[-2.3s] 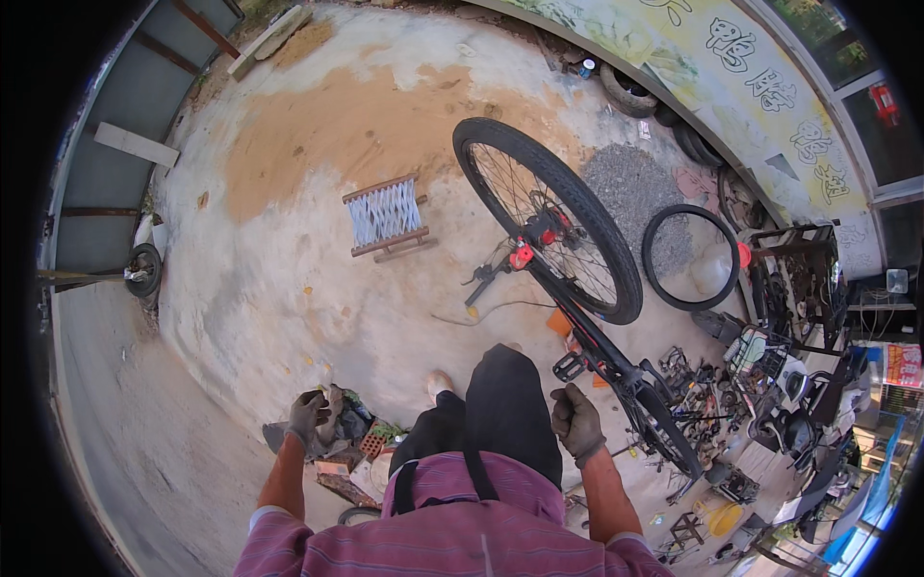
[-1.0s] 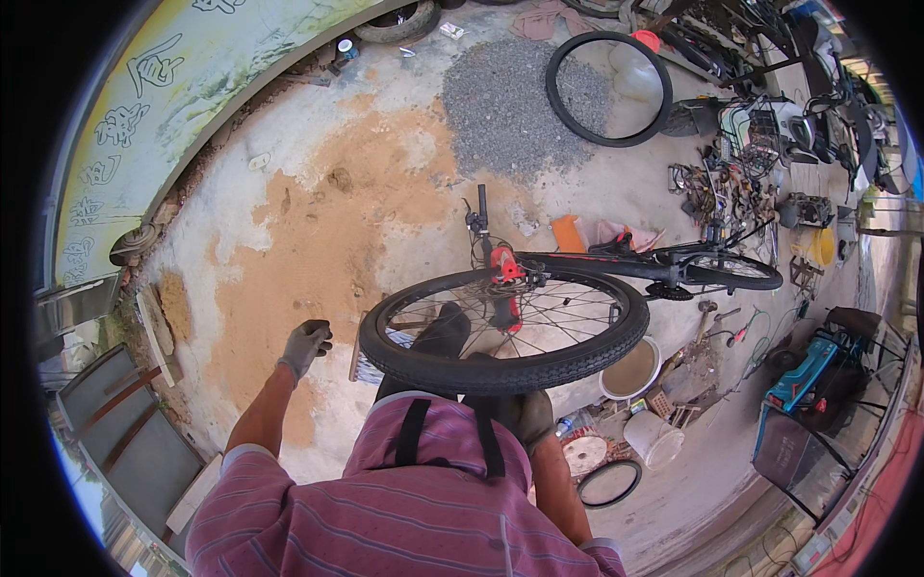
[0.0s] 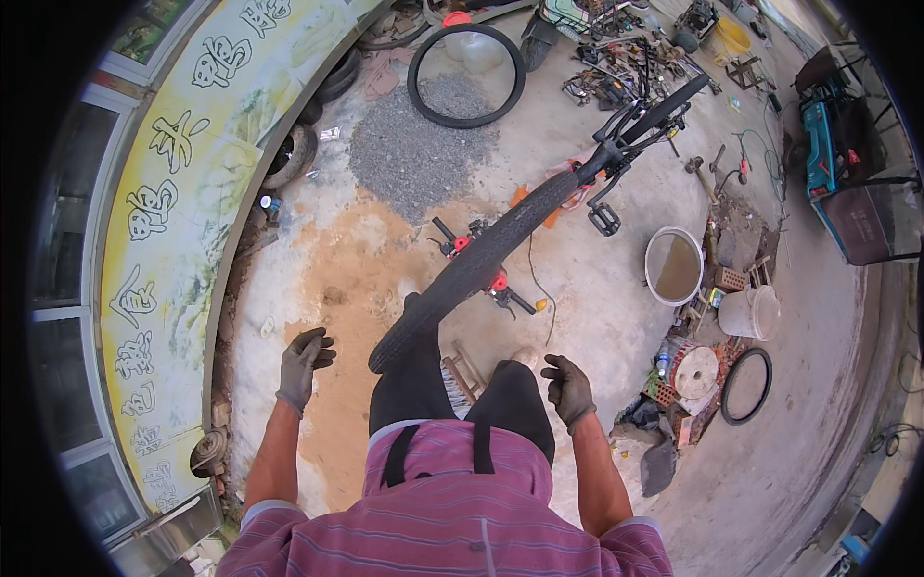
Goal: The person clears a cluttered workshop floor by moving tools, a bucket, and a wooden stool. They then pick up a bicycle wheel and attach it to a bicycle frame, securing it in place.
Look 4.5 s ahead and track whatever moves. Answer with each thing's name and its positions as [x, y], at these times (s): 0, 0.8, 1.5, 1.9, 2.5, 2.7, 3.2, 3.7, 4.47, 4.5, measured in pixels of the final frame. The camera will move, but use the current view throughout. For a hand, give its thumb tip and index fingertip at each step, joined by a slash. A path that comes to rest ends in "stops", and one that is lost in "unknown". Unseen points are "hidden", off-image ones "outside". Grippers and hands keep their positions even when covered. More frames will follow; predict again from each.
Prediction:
left hand: [317, 339]/[322, 332] [458, 242]/[469, 233] [463, 213]/[471, 207] [451, 206]/[458, 200] [457, 200]/[462, 195] [449, 195]/[457, 191] [439, 176]/[449, 167] [434, 180]/[448, 161] [455, 201]/[460, 197] [456, 201]/[460, 198]
right hand: [560, 360]/[547, 358] [530, 286]/[522, 298] [512, 269]/[502, 279] [513, 271]/[508, 280] [503, 276]/[501, 277] [509, 270]/[502, 278] [506, 266]/[491, 276] [500, 266]/[491, 278] [504, 272]/[495, 286] [503, 271]/[495, 286]

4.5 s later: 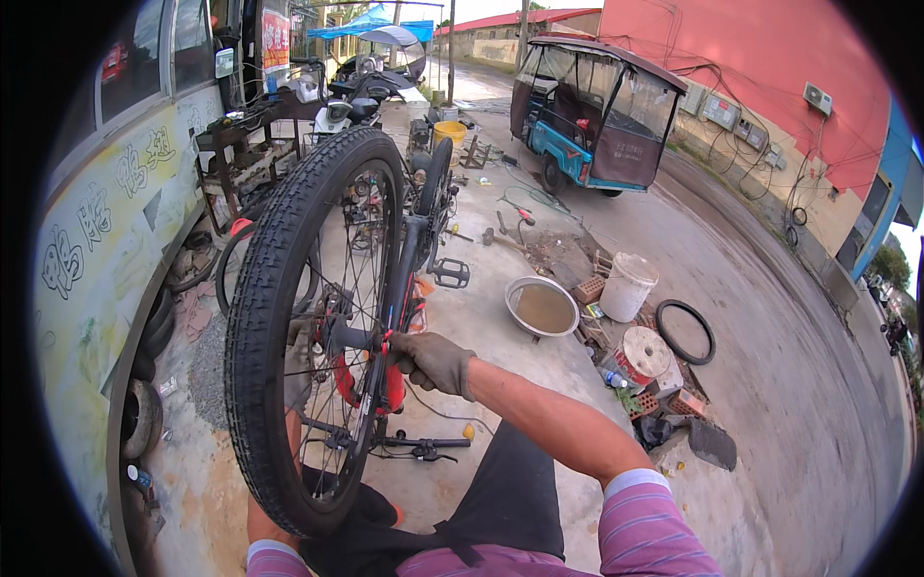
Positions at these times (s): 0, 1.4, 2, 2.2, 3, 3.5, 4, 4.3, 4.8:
right hand: [388, 333]/[392, 365] [391, 331]/[392, 366] [398, 340]/[399, 359] [397, 329]/[398, 360] [407, 337]/[405, 362] [401, 333]/[398, 359] [399, 337]/[396, 359] [398, 352]/[405, 340] [404, 336]/[403, 353]

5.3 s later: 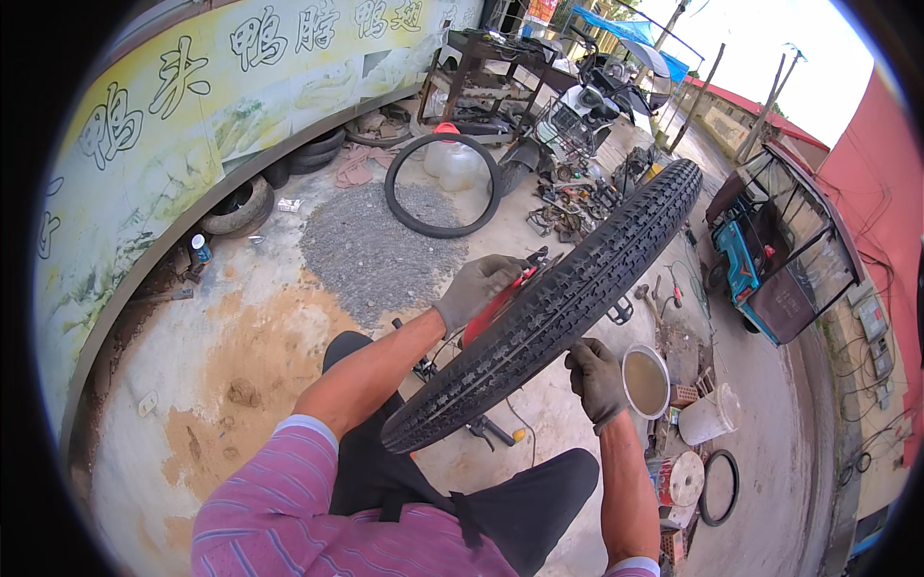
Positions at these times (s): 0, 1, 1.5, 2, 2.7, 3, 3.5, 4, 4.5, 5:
small metal axle nut: hidden hidden hidden [565, 339] [566, 338] [586, 344] [561, 329] [564, 331] [568, 324] [561, 331]
left hand: [513, 269]/[521, 272] [515, 268]/[522, 271] [514, 270]/[522, 270] [509, 273]/[515, 268] [497, 264]/[505, 261] [488, 261]/[495, 258] [474, 257]/[481, 257] [486, 259]/[495, 261] [485, 259]/[492, 257] [481, 253]/[487, 253]
right hand: [577, 337]/[565, 348] [563, 343]/[575, 330] [564, 348]/[577, 331] [560, 347]/[570, 336] [560, 342]/[569, 335] [580, 350]/[583, 340] [566, 331]/[557, 337] [562, 332]/[563, 343] [571, 328]/[572, 327] [559, 343]/[570, 329]

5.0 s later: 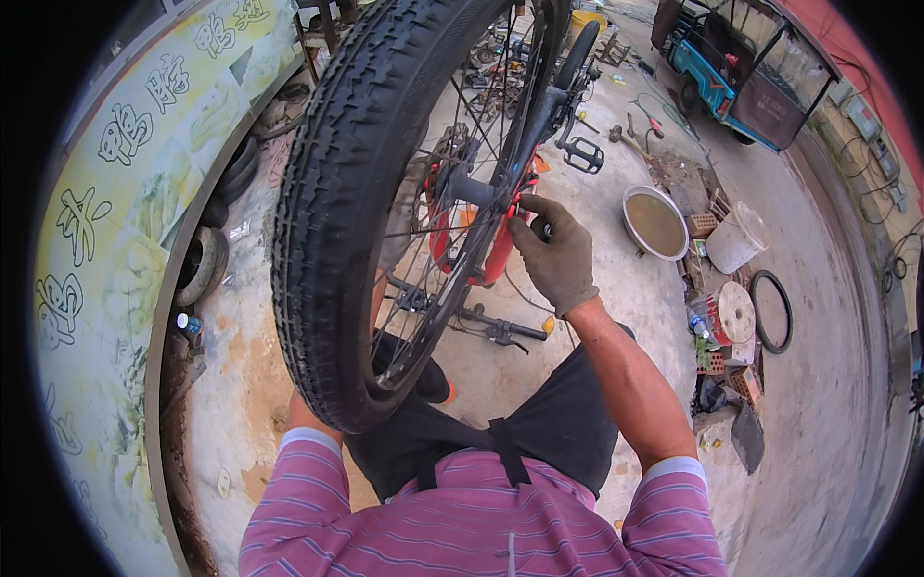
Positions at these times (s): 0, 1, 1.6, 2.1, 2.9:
small metal axle nut: [515, 209] [516, 209] [517, 212] [519, 213] [569, 277]
left hand: [401, 171]/[407, 167] [406, 177]/[412, 172] [420, 178]/[430, 173] [406, 179]/[415, 172] [433, 181]/[444, 165]
right hand: [518, 223]/[525, 202] [519, 222]/[526, 196] [517, 224]/[524, 208] [518, 223]/[529, 210] [576, 254]/[556, 257]

